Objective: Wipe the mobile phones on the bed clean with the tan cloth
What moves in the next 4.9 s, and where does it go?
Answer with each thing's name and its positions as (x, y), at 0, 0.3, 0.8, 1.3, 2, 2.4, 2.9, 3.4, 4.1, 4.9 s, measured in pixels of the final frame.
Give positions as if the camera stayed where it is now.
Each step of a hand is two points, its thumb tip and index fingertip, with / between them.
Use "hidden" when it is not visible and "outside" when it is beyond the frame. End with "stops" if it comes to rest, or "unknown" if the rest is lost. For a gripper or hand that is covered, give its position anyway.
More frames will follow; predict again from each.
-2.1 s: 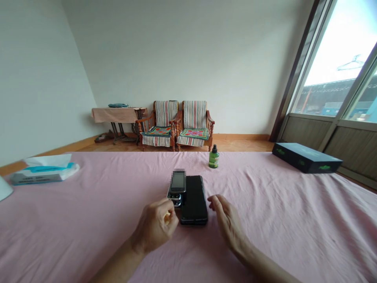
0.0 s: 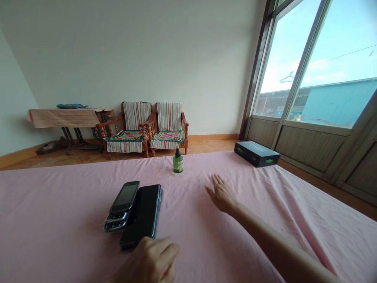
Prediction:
tan cloth: hidden (192, 254) (185, 250) (182, 245) (183, 249) (196, 238) (200, 211) (210, 208) (206, 208) (210, 214)
left hand: (174, 256)/(181, 266) (196, 246)/(201, 255) (194, 242)/(198, 250) (194, 238)/(195, 246) (194, 239)/(195, 247) (198, 204)/(199, 212) (196, 202)/(200, 202) (206, 209)/(203, 211) (197, 202)/(192, 207) (192, 198)/(193, 209)
right hand: (206, 187)/(212, 177) (207, 183)/(209, 176) (264, 183)/(262, 186) (238, 185)/(237, 179) (288, 185)/(282, 183) (220, 215)/(208, 203) (203, 211)/(194, 204) (207, 209)/(204, 211) (219, 193)/(210, 198) (222, 191)/(220, 208)

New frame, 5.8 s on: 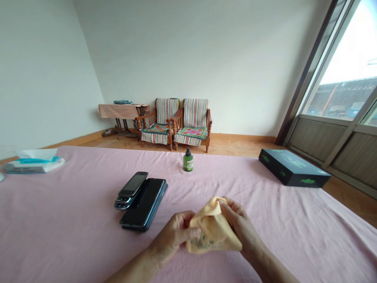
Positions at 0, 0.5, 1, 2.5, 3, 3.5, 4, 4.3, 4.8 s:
tan cloth: (212, 229) (199, 223) (202, 220) (201, 221) (202, 216) (202, 211) (199, 215) (201, 214) (203, 221)
left hand: (202, 231)/(204, 227) (191, 207)/(196, 205) (191, 207)/(192, 210) (187, 203)/(192, 205) (185, 204)/(188, 200) (186, 203)/(182, 191) (192, 214)/(192, 197) (191, 210)/(192, 215) (193, 208)/(191, 217)
right hand: (221, 201)/(217, 208) (217, 204)/(205, 202) (214, 212)/(206, 206) (217, 207)/(211, 206) (219, 206)/(214, 208) (221, 201)/(219, 186) (214, 211)/(211, 200) (218, 206)/(215, 209) (218, 206)/(218, 212)

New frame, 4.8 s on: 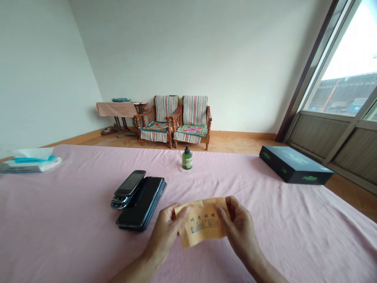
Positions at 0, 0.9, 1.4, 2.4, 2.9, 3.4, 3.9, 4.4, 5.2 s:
tan cloth: (202, 221) (200, 219) (198, 228) (186, 215) (188, 215) (190, 215) (188, 216) (190, 204) (192, 190)
green spray bottle: (187, 160) (187, 160) (187, 160) (187, 160) (185, 161) (204, 182) (222, 210) (223, 208) (224, 207)
left hand: (192, 208)/(189, 217) (191, 207)/(195, 214) (195, 213)/(198, 219) (183, 205)/(188, 210) unknown
right hand: (217, 206)/(217, 212) (208, 211)/(205, 220) (203, 218)/(202, 226) (198, 185)/(198, 188) (181, 157)/(187, 151) (197, 175)/(206, 160) (216, 200)/(226, 178) (218, 204)/(222, 184) (218, 201)/(221, 182)

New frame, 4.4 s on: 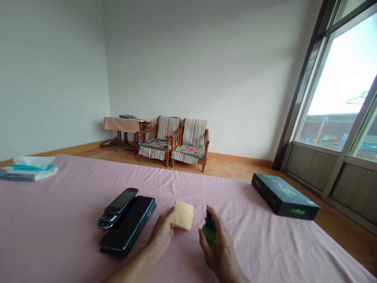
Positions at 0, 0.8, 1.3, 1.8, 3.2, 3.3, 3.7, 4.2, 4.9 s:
tan cloth: (178, 229) (182, 214) (182, 215) (177, 212) (173, 207) (173, 207) (173, 210) (173, 212) (174, 214)
green spray bottle: (210, 235) (211, 235) (210, 235) (211, 236) (214, 237) (214, 236) (214, 237) (213, 237) (211, 227)
right hand: (205, 230)/(210, 209) (205, 228)/(209, 207) (205, 227)/(208, 207) (205, 225)/(209, 208) (208, 220)/(214, 206) (208, 220)/(214, 206) (209, 220)/(216, 206) (207, 222)/(214, 206) (205, 209)/(214, 199)

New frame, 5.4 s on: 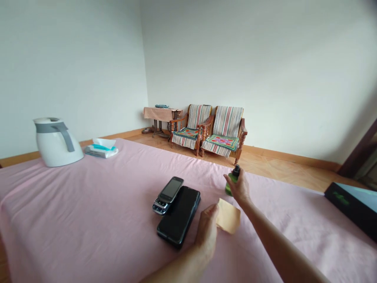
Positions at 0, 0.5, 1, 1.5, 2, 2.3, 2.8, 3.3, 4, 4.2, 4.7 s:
black smartphone: (180, 213) (180, 213) (180, 213) (180, 213) (180, 213) (180, 213) (180, 213) (180, 213) (183, 215) (185, 215) (230, 244)
tan cloth: (229, 216) (232, 219) (253, 244) (261, 245) (257, 247) (258, 250) (265, 254) (266, 256) (266, 257) (267, 257) (279, 249)
right hand: (226, 174)/(233, 169) (256, 211)/(248, 202) (264, 237)/(253, 233) (267, 236)/(257, 231) (265, 238)/(253, 234) (265, 244)/(251, 236) (266, 244)/(253, 236) (265, 244)/(253, 237) (266, 246)/(253, 240) (267, 246)/(254, 239) (281, 240)/(268, 232)

